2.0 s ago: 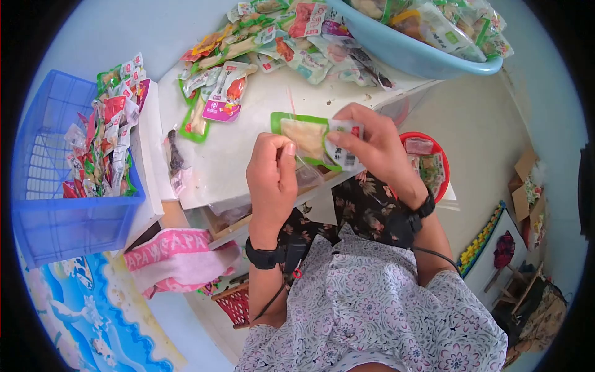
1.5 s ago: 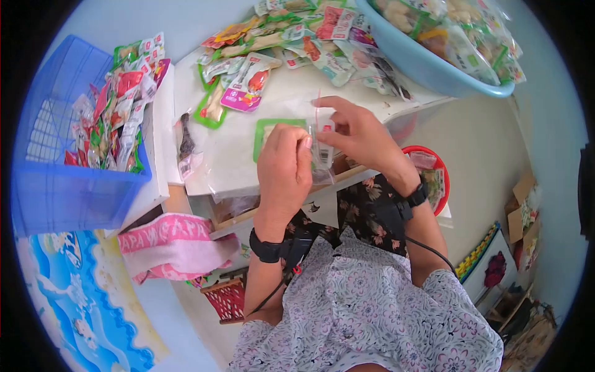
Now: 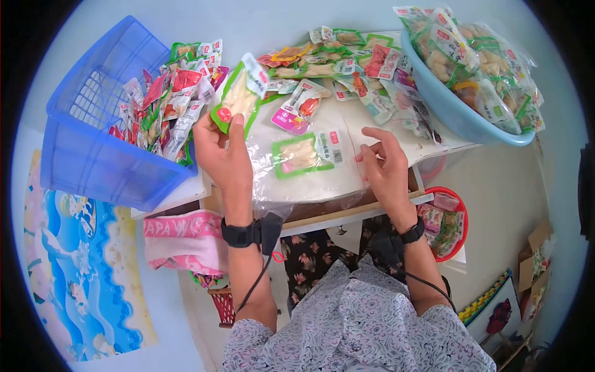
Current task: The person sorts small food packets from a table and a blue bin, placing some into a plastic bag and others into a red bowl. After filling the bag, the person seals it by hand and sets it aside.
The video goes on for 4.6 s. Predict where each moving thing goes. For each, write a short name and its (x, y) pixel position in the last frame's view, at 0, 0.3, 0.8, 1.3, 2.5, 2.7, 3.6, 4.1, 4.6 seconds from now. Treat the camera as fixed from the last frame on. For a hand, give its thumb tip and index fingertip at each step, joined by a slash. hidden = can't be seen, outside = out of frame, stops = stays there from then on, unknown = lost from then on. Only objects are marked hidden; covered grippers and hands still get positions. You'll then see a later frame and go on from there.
clear zip plastic bag: (302, 163) (302, 163) (302, 164) (300, 160) (303, 176) (298, 177) (300, 173) (293, 164) (295, 163)
green-edged packet of pale food: (240, 95) (327, 134) (414, 147) (407, 153) (322, 185) (308, 188) (322, 186) (330, 181) (290, 183)
left hand: (238, 116)/(225, 111) (298, 151)/(287, 131) (363, 166)/(341, 158) (347, 163)/(341, 166) (287, 172)/(262, 153) (294, 174)/(261, 153) (319, 185)/(302, 158) (343, 178)/(322, 150) (345, 172)/(331, 163)
right hand: (363, 150)/(365, 133) (401, 140)/(388, 126) (438, 147)/(433, 142) (430, 150)/(423, 150) (351, 171)/(348, 164) (333, 171)/(327, 166) (338, 134)/(336, 119) (366, 154)/(367, 142) (369, 167)/(367, 157)

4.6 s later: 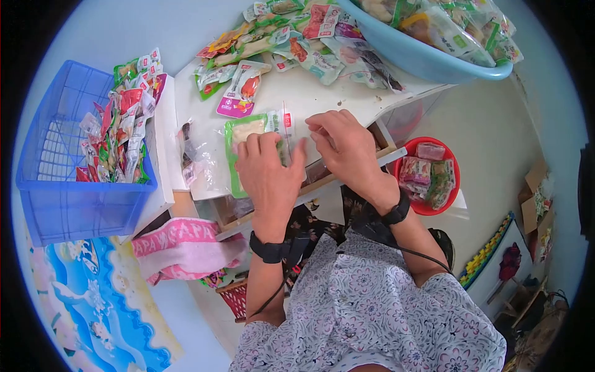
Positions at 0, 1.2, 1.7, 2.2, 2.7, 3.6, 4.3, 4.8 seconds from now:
clear zip plastic bag: (246, 149) (244, 169) (179, 190) (173, 192) (257, 138) (238, 155) (264, 142) (264, 142)
green-edged packet of pale food: (257, 127) (252, 143) (249, 140) (247, 137) (245, 135) (229, 138) (241, 134) (241, 134)
green-edged packet of pale food: (238, 172) (261, 175) (235, 180) (198, 187) (250, 166) (210, 178) (229, 175) (229, 175)
green-edged packet of pale food: (258, 46) (258, 46) (258, 46) (258, 46) (258, 46) (258, 46) (264, 44) (233, 24)
left hand: (296, 145)/(278, 140) (223, 160)/(213, 152) (161, 180)/(147, 169) (179, 135)/(166, 120) (275, 179)/(251, 154) (214, 170)/(213, 143) (259, 74)/(261, 61) (223, 50)/(218, 37)
right hand: (319, 135)/(315, 124) (299, 171)/(294, 167) (212, 153)/(209, 136) (270, 97)/(257, 85) (320, 112)/(314, 105) (341, 100)/(327, 93) (339, 138)/(327, 124) (340, 136)/(331, 125)

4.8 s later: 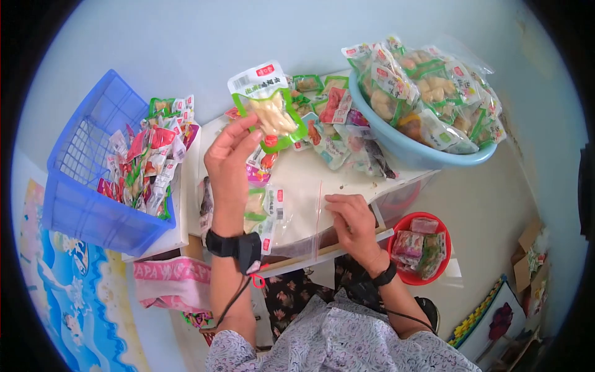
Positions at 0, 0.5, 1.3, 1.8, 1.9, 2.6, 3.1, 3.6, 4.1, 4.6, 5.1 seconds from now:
clear zip plastic bag: (284, 221) (284, 221) (284, 221) (274, 223) (269, 225) (282, 220) (280, 211) stops
green-edged packet of pale food: (267, 107) (345, 219) (367, 221) (324, 221) (309, 216) (271, 209) (265, 196) stops
red snack packet: (336, 106) (336, 106) (336, 106) (336, 106) (336, 106) (336, 106) (336, 106) (332, 109) (328, 113) (324, 116) (332, 122)
left hand: (257, 133)/(254, 118) (308, 227)/(319, 220) (318, 234)/(306, 217) (309, 234)/(306, 229) (309, 231)/(307, 226) (275, 237)/(269, 230) (274, 235)/(267, 214) (270, 234)/(265, 216) stops
right hand: (339, 216)/(332, 206) (370, 213)/(379, 181) (388, 222)/(384, 221) (339, 216)/(335, 213) (324, 215)/(321, 215) (304, 211)/(305, 193) (322, 186)/(323, 190) (312, 114)/(312, 115) (320, 114)/(315, 103) (321, 109)/(319, 102) (290, 77)/(297, 76)

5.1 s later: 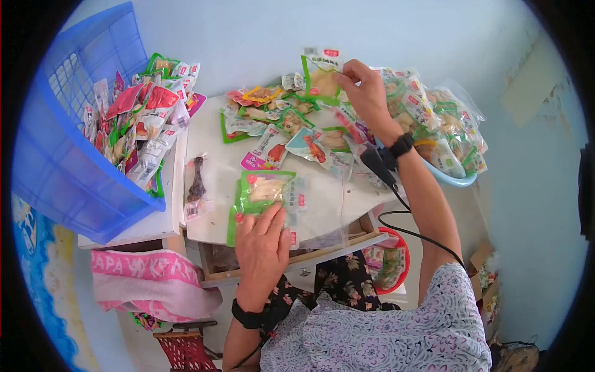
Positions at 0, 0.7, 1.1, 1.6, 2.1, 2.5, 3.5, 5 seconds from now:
clear zip plastic bag: (290, 206) (290, 206) (290, 206) (297, 209) (305, 213) (300, 215) (298, 211) (301, 196)
green-edged packet of pale food: (271, 190) (271, 190) (271, 190) (271, 190) (271, 190) (276, 188) (277, 187) (276, 178)
green-edged packet of pale food: (324, 76) (351, 232) (385, 231) (387, 215) (363, 211) (305, 221) (286, 224) (291, 210)
green-edged packet of pale food: hidden hidden hidden hidden hidden (277, 122) (277, 122) (258, 114)
left hand: (284, 233)/(281, 212) (342, 248)/(332, 221) (355, 242)/(341, 215) (342, 226)/(337, 222) (346, 225)/(341, 224) (318, 231)/(308, 215) (287, 246)/(269, 210) (252, 115)/(238, 110)
right hand: (336, 77)/(341, 78) (378, 234)/(374, 224) (409, 229)/(404, 227) (405, 221)/(401, 217) (384, 217)/(379, 213) (337, 225)/(328, 218) (329, 217)/(325, 203) (401, 237)/(398, 234)

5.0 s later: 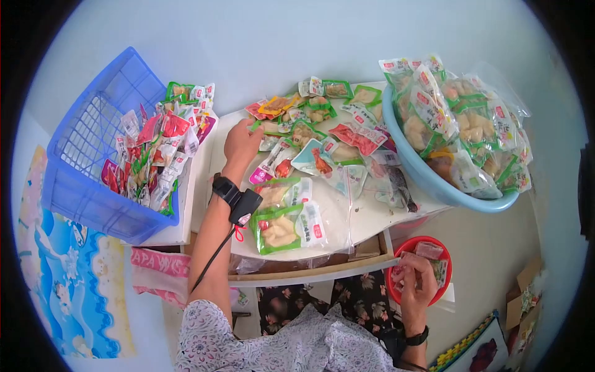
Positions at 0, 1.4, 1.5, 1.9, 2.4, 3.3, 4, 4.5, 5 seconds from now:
green-edged packet of pale food: (288, 228) (288, 228) (288, 228) (288, 228) (288, 228) (272, 237) (255, 237) (291, 229) (289, 231)
green-edged packet of pale food: (270, 127) (264, 120) (271, 113) (355, 213) (407, 236) (347, 217) (293, 192) (280, 195) (282, 196)
left hand: (263, 129)/(252, 125) (244, 112)/(236, 109) (237, 113)/(228, 110) (308, 212)/(297, 205) (354, 237)/(338, 218) (335, 213)/(331, 211) (296, 217)/(285, 201) (263, 205)/(245, 181) (264, 206)/(251, 184)
right hand: (410, 267)/(406, 264) (399, 262)/(396, 256) (404, 261)/(402, 255) (373, 250)/(371, 225) (421, 251)/(415, 244) (359, 218)/(354, 212) (315, 205)/(312, 197) (305, 200)/(307, 195) (348, 189)/(350, 195)

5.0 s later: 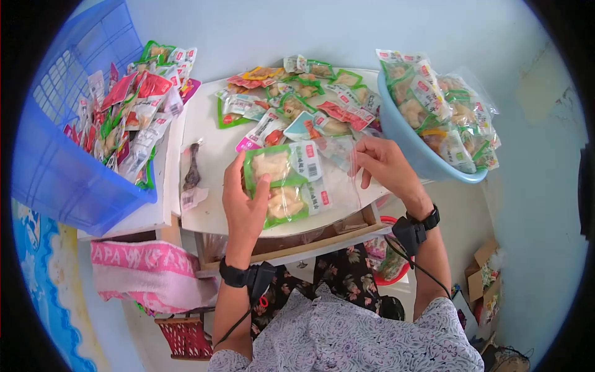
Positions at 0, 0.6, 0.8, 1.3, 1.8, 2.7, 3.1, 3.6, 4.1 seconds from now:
green-edged packet of pale food: (291, 202) (286, 201) (282, 203) (281, 201) (285, 203) (303, 207) (313, 209) (313, 209) (305, 208)
green-edged packet of pale food: (349, 81) hidden hidden hidden (317, 70) (337, 221) (402, 195) (375, 187) (365, 192)
left hand: (262, 176)/(245, 152) (262, 179)/(245, 155) (262, 181)/(243, 155) (265, 181)/(246, 154) (265, 179)/(247, 154) (307, 227)/(287, 195) (328, 222)/(314, 194) (364, 211)/(349, 183) (344, 200)/(340, 196)
right hand: (356, 157)/(355, 164) (332, 78)/(334, 77) (330, 79)/(336, 77) (338, 93)/(342, 85) (330, 70)/(325, 70) (397, 214)/(391, 197) (423, 204)/(414, 198) (397, 194)/(386, 192) (386, 198)/(376, 197)

